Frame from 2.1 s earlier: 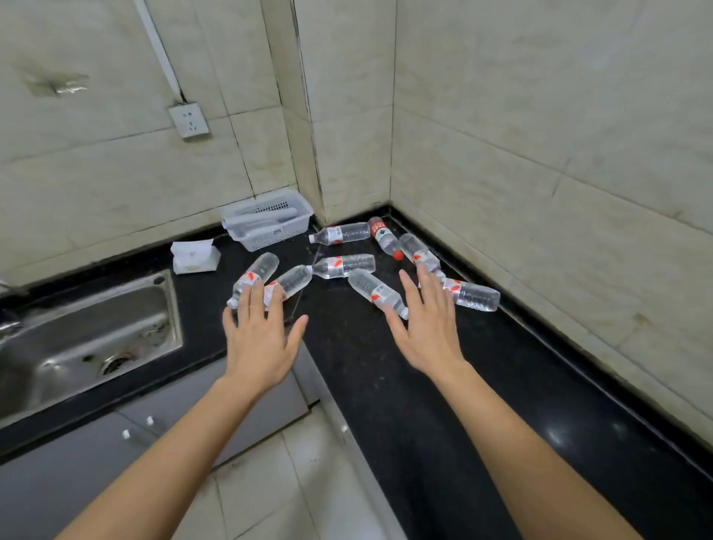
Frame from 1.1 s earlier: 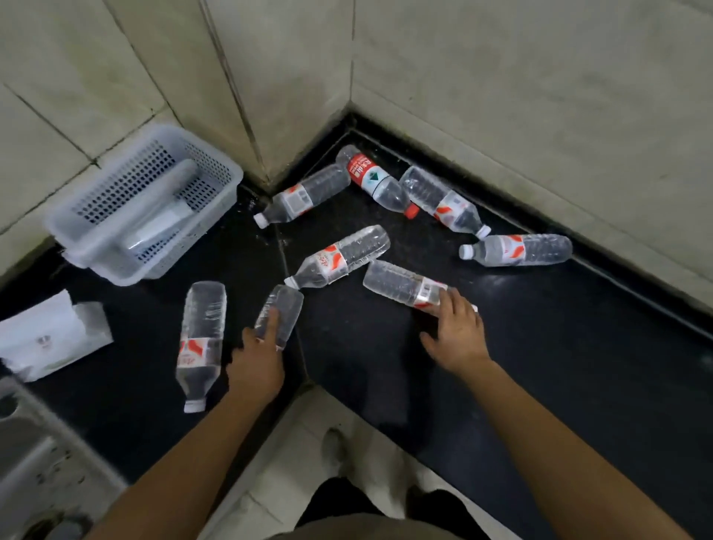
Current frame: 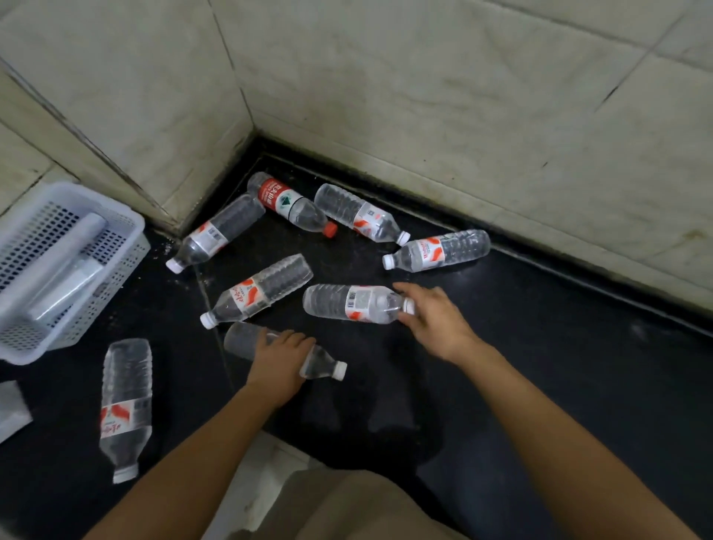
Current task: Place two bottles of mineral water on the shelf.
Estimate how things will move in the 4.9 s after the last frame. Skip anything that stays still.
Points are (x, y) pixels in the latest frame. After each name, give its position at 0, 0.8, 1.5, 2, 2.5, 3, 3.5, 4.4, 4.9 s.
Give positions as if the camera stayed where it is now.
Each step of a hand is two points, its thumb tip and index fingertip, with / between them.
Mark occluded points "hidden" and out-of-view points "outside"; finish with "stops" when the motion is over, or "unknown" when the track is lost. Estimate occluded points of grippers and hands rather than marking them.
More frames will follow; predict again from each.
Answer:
white-capped water bottle: (284, 352) (281, 320) (295, 325) (491, 426) outside hidden hidden hidden outside
white-capped water bottle: (356, 303) (350, 287) (399, 336) (597, 503) outside hidden hidden outside outside
left hand: (309, 374)/(311, 342) (294, 308)/(276, 288) (318, 342)/(290, 310) (540, 399)/(519, 378) unknown
right hand: (399, 313)/(397, 281) (340, 306)/(345, 259) (383, 351)/(419, 315) (620, 528)/outside unknown

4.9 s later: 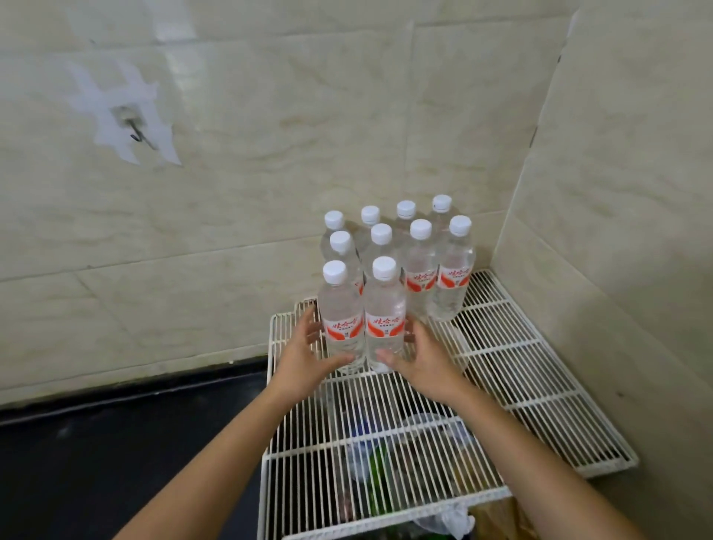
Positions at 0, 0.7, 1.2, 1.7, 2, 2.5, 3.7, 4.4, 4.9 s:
left hand: (356, 358)/(321, 305) (357, 354)/(346, 327) (215, 322)/(180, 285) outside unknown
right hand: (372, 347)/(390, 307) (379, 350)/(392, 304) (306, 320)/(330, 265) outside outside outside outside outside outside

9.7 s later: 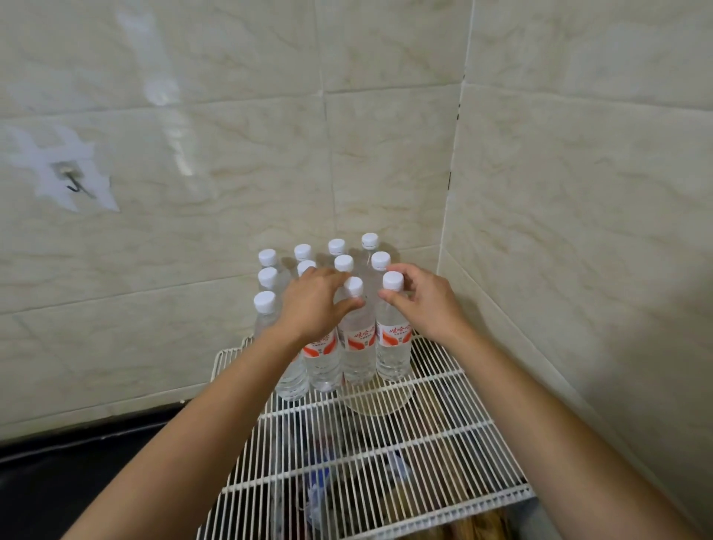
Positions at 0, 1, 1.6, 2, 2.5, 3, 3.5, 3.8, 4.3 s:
left hand: (363, 297)/(350, 279) outside unknown
right hand: (380, 293)/(386, 270) (5, 529)/(42, 418) unknown

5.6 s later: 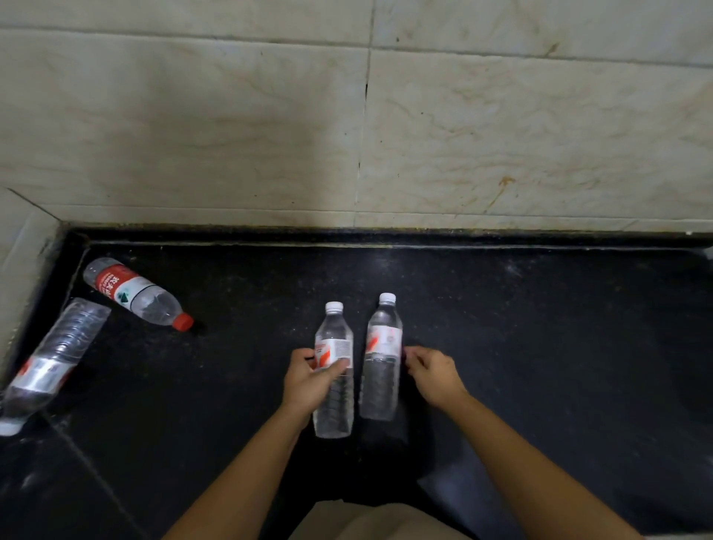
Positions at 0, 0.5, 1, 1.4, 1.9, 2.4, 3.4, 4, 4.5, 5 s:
white-capped water bottle: (333, 370) (329, 370) (329, 366) (329, 368) (705, 518) outside outside outside outside outside
white-capped water bottle: (382, 357) (375, 354) (419, 351) (424, 365) outside hidden outside outside outside outside
left hand: (346, 363)/(321, 355) (333, 358)/(323, 358) (360, 363)/(314, 335) (350, 362)/(326, 348) outside/(671, 433) outside outside outside outside outside
right hand: (406, 356)/(403, 357) (348, 369)/(375, 315) (428, 339)/(441, 342) (410, 363)/(439, 352) outside outside outside outside outside outside

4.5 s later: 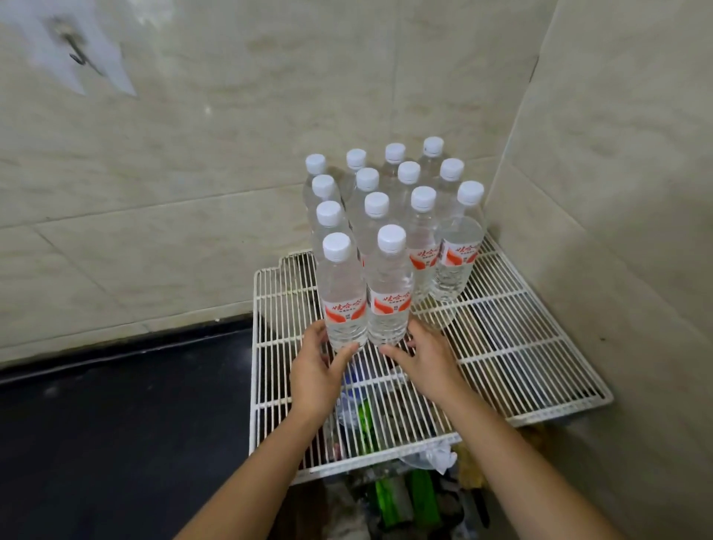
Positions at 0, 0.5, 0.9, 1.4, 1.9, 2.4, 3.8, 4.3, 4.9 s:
left hand: (357, 344)/(332, 321) (336, 349)/(315, 317) (121, 477)/(82, 445) outside outside outside outside outside outside
right hand: (378, 347)/(390, 314) (382, 344)/(415, 298) (219, 414)/(222, 350) outside outside outside outside outside outside

